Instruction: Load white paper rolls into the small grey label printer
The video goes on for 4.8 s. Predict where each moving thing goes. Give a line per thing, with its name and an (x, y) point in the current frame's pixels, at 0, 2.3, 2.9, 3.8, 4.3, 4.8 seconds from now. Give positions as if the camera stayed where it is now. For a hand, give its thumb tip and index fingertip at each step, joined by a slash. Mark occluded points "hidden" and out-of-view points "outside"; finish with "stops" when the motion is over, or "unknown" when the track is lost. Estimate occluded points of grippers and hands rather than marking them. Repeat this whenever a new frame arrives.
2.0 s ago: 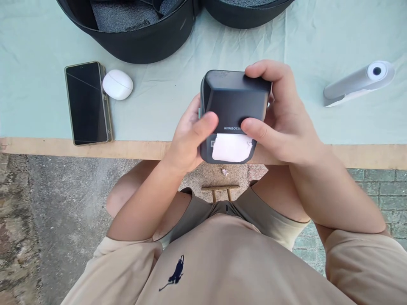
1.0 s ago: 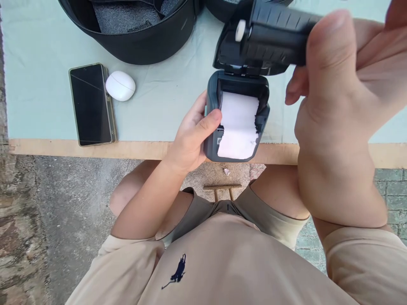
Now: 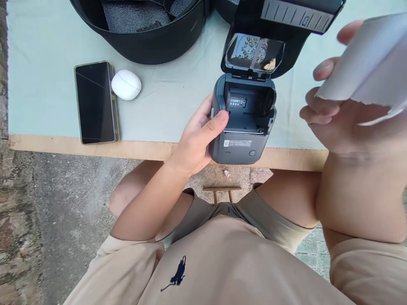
long white paper roll with narrow core: hidden (279, 104) (252, 110) (243, 120) (247, 126) (244, 146)
left hand: (229, 105)/(243, 93) (233, 106)/(243, 94) (238, 110)/(242, 97) (242, 124)/(234, 99) (238, 154)/(236, 94) (240, 148)/(236, 97)
right hand: outside/(328, 40) (271, 128)/(283, 87) (269, 107)/(258, 112) (259, 130)/(267, 106) (288, 115)/(288, 73) (267, 126)/(260, 124)

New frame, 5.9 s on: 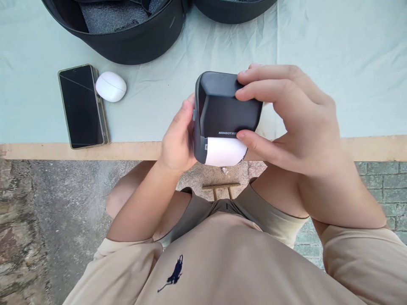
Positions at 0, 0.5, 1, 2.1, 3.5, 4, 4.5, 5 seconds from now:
small grey label printer: (226, 117) (227, 114) (226, 112) (227, 113) (224, 111) (219, 109) (222, 112) (218, 114)
short white paper roll with wide black core: hidden hidden (270, 91) (270, 91) (266, 86) (280, 79) hidden (220, 102)
long white paper roll with narrow core: (225, 151) (222, 150) (227, 116) (350, 59) (330, 65) stops
left hand: (191, 95)/(221, 93) (185, 93)/(214, 92) (197, 97)/(222, 94) (202, 96)/(225, 91) (195, 96)/(220, 87) (179, 95)/(214, 90) (203, 98)/(221, 85) (204, 98)/(220, 91)
right hand: (241, 135)/(234, 102) (235, 141)/(235, 94) (265, 89)/(256, 47) (372, 40)/(351, 28) (260, 102)/(252, 82) (283, 72)/(274, 57) (250, 119)/(274, 44) (242, 111)/(233, 102)

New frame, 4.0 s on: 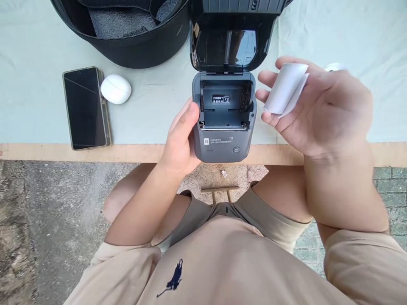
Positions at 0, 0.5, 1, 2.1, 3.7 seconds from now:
small grey label printer: (224, 114) (227, 117) (223, 118) (224, 113) (233, 115)
short white paper roll with wide black core: (286, 89) hidden (230, 109) (220, 118) (232, 141)
left hand: (185, 99)/(219, 96) (210, 103)/(226, 92) (211, 104)/(225, 97) (223, 128)/(215, 103) (225, 152)/(211, 89)
right hand: (287, 81)/(277, 66) (255, 125)/(281, 57) (246, 116)/(237, 108) (243, 132)/(239, 130) (253, 126)/(250, 86)

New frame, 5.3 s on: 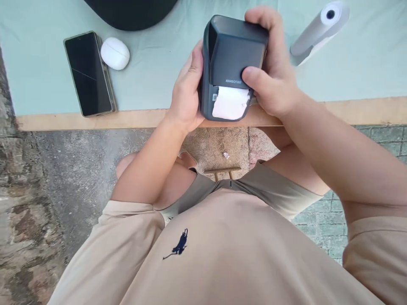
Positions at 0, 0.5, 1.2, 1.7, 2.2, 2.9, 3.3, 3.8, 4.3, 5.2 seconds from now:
small grey label printer: (232, 68) (227, 63) (224, 58) (225, 61) (222, 63) (221, 65) (221, 62) (221, 60) (221, 62) (213, 61)
short white paper roll with wide black core: (231, 103) (226, 98) (226, 57) (228, 72) (241, 63) (259, 51) (258, 45) stops
long white paper roll with narrow core: (318, 32) (318, 32) (318, 32) (318, 32) (318, 32) (318, 32) (318, 32) outside (256, 28) (215, 65)
left hand: (196, 44)/(223, 48) (194, 40)/(217, 46) (207, 39)/(222, 42) (208, 46)/(223, 44) (203, 45)/(218, 45) (197, 41)/(215, 45) (197, 44)/(215, 37) (199, 39)/(216, 41) (204, 42)/(219, 43) (198, 49)/(207, 46)

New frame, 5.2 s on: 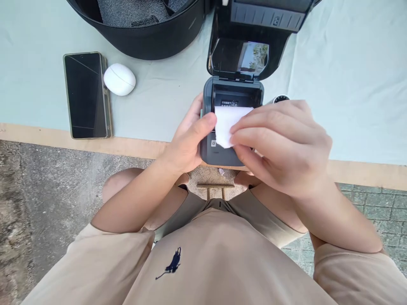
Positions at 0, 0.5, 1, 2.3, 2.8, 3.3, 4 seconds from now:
small grey label printer: (230, 117) (233, 118) (240, 121) (237, 125) (238, 123) (241, 123) (237, 126)
long white paper roll with narrow core: (231, 122) (233, 125) (243, 134) (232, 160) (232, 154) (241, 130) (241, 130)
left hand: (216, 110)/(225, 97) (229, 132)/(225, 101) (226, 164)/(226, 88) (227, 132)/(235, 105) (205, 98)/(232, 103) (215, 103)/(243, 99) (225, 112)/(240, 106)
right hand: (241, 141)/(238, 144) (244, 141)/(242, 135) unknown

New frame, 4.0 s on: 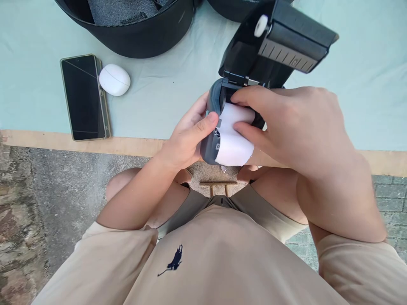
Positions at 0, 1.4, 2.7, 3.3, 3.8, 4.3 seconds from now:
short white paper roll with wide black core: (274, 99) (274, 99) (259, 99) (230, 116) (230, 120) (236, 126)
long white paper roll with narrow core: (236, 124) (322, 86) stops
left hand: (216, 104)/(232, 98) (207, 96)/(229, 90) (211, 101)/(229, 91) (208, 100)/(222, 84) (224, 141)/(219, 92) (226, 146)/(217, 78)
right hand: (242, 121)/(238, 105) (311, 98)/(350, 33) (265, 119)/(269, 54) (239, 125)/(235, 128) (240, 131)/(243, 106) (288, 78)/(288, 9)

